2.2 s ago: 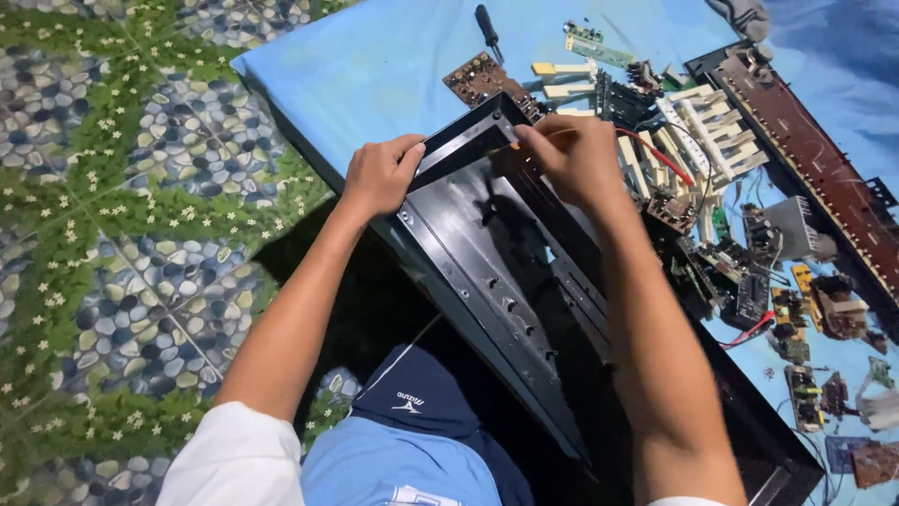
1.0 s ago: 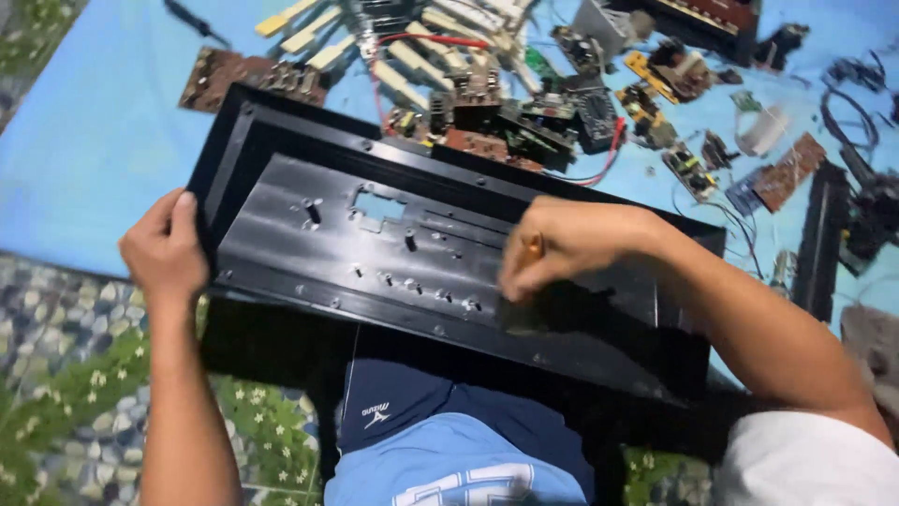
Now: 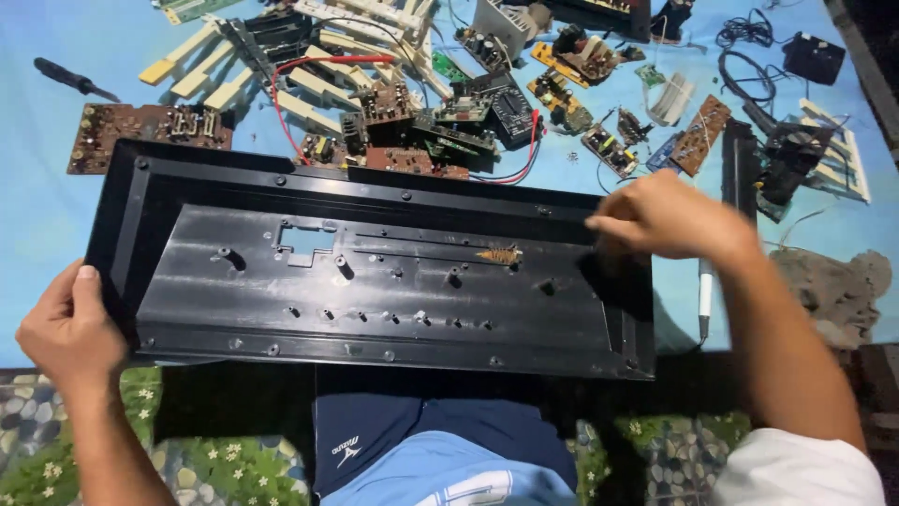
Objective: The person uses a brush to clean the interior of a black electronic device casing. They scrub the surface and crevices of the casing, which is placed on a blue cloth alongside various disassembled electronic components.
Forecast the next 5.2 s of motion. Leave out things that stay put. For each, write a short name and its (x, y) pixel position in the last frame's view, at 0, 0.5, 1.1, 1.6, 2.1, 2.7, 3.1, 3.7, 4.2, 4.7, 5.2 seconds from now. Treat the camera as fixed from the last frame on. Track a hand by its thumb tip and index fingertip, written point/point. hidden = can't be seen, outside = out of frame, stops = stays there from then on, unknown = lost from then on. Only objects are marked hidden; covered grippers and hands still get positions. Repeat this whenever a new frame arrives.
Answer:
black plastic casing: (382, 264) (384, 263) (381, 268) (377, 277) (370, 282) (367, 280) (366, 285) (371, 276) (370, 272) (373, 272) (367, 267)
orange-handled paintbrush: (612, 246) (564, 238) (490, 215) (457, 206) (301, 230) (267, 202) (188, 220) (218, 207) (217, 228) (199, 290) (274, 227)
left hand: (82, 277)/(76, 262) (85, 276)/(80, 264) (86, 284)/(80, 271) (83, 289)/(78, 273) (63, 300)/(61, 286) (60, 301)/(56, 288) (55, 296)/(60, 283) (51, 299)/(52, 287) (54, 293)/(62, 279) stops
right hand: (598, 228)/(605, 227) (539, 225)/(542, 225) (478, 209)/(479, 213) (437, 212)/(444, 213) (273, 230)/(282, 232) (233, 208)/(246, 216) (168, 233)/(162, 228) (210, 210)/(217, 216) (217, 239)/(225, 233) (184, 300)/(205, 306) (261, 244)/(264, 248)

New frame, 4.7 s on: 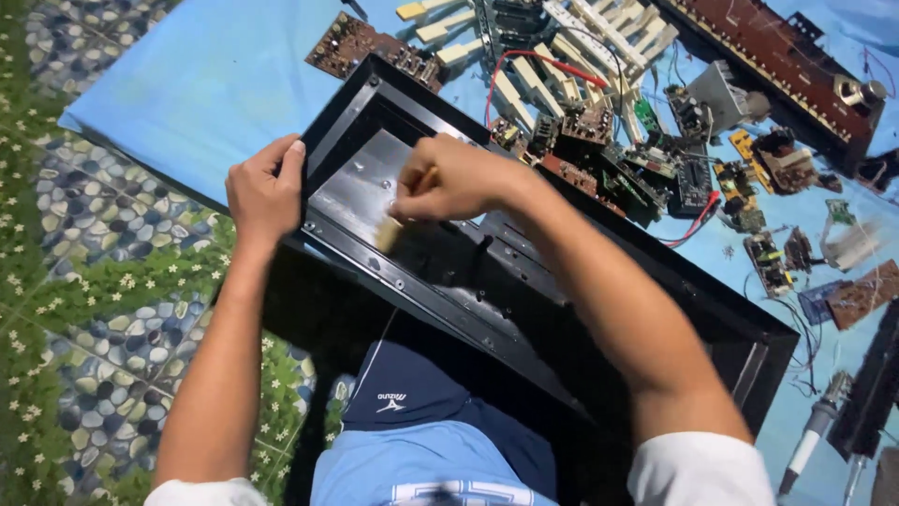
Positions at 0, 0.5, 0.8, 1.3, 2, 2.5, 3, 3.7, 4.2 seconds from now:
black plastic casing: (520, 263) (517, 256) (518, 256) (512, 260) (514, 274) (502, 268) (503, 271) (502, 264) (498, 263)
orange-handled paintbrush: (409, 204) (494, 186) (520, 193) (589, 227) (720, 352) (687, 386) (692, 363) (699, 370) (777, 414)
left hand: (297, 148)/(301, 142) (301, 148)/(304, 142) (298, 149)/(301, 142) (301, 154)/(296, 144) (316, 160)/(315, 147) (313, 157)/(317, 148) (315, 161)/(321, 153) (307, 159)/(315, 151) (305, 158)/(314, 149)
right hand: (397, 206)/(404, 219) (479, 193)/(473, 198) (506, 198)/(502, 200) (576, 228)/(568, 229) (702, 330)/(716, 354) (658, 380)/(662, 393) (686, 357)/(675, 362) (693, 377)/(679, 364) (766, 412)/(770, 416)

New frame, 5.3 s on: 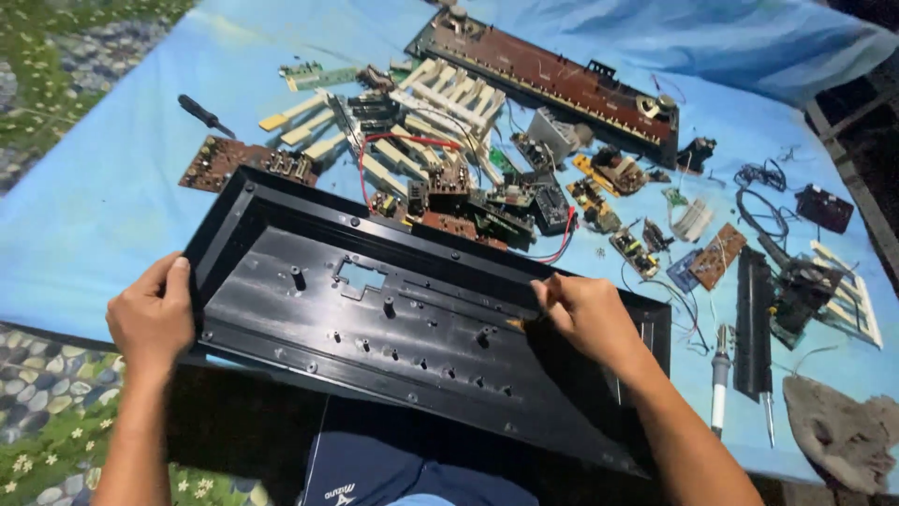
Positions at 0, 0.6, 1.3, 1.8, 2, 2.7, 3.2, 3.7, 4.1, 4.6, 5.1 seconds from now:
black plastic casing: (419, 316) (424, 311) (421, 304) (420, 309) (423, 305) (430, 311) (420, 289) (416, 287) (417, 290) (418, 287) (414, 293)
orange-handled paintbrush: (545, 302) (352, 248) (261, 232) (294, 225) (276, 222) (269, 261) (321, 221) (320, 224) (313, 207) (267, 197) (240, 194)
left hand: (176, 265)/(173, 258) (176, 258)/(174, 252) (183, 250)/(183, 244) (181, 250)/(184, 245) (179, 248)/(184, 242) (174, 243)/(177, 237) stops
right hand: (539, 292)/(555, 305) (335, 236)/(346, 249) (239, 229)/(250, 232) (284, 228)/(297, 221) (265, 234)/(276, 230) (254, 264)/(274, 266) (296, 227)/(302, 234) (309, 232)/(310, 235) (296, 220)/(305, 200) (250, 201)/(261, 203) (219, 196)/(228, 194)

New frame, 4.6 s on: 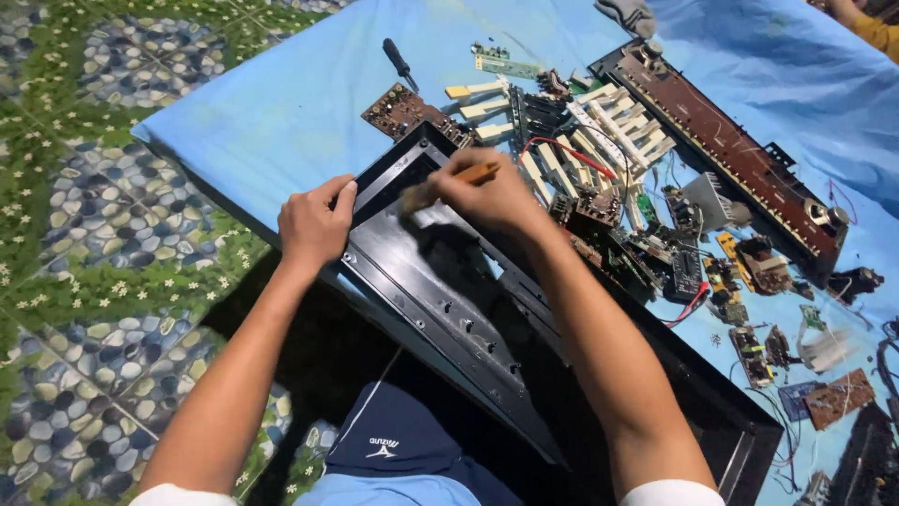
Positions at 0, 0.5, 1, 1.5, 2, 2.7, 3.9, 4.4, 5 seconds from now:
orange-handled paintbrush: (447, 184) (430, 174) (495, 172) (575, 215) (525, 271) (524, 241) (491, 242) (480, 243) (564, 268)
left hand: (349, 189)/(351, 184) (349, 189)/(349, 185) (352, 188)/(352, 184) (351, 188)/(353, 183) (350, 190)/(353, 185) (349, 191)/(350, 185) (347, 195)/(347, 189) (347, 194)/(348, 190) (345, 211)/(344, 206)
right hand: (434, 183)/(439, 187) (415, 170)/(419, 170) (483, 173)/(490, 171) (566, 210)/(570, 211) (508, 268)/(510, 265) (508, 235)/(512, 248) (462, 237)/(464, 240) (463, 242)/(464, 241) (541, 264)/(538, 262)

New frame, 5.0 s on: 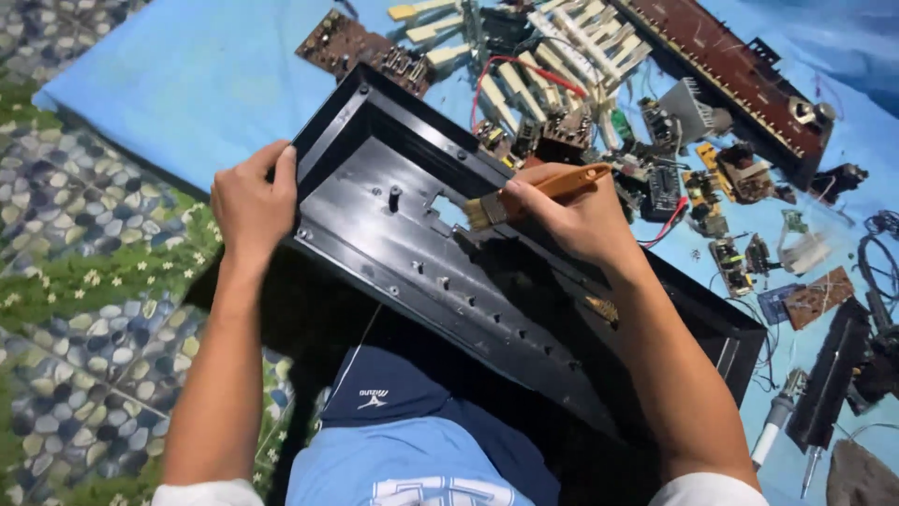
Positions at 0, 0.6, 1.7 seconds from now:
black plastic casing: (503, 256) (495, 269) (503, 282)
orange-handled paintbrush: (534, 193) (566, 259) (746, 309)
left hand: (285, 153)/(285, 147) (283, 166)/(277, 158) (294, 177)/(294, 164)
right hand: (509, 191)/(505, 189) (550, 271)/(545, 269) (739, 289)/(736, 280)

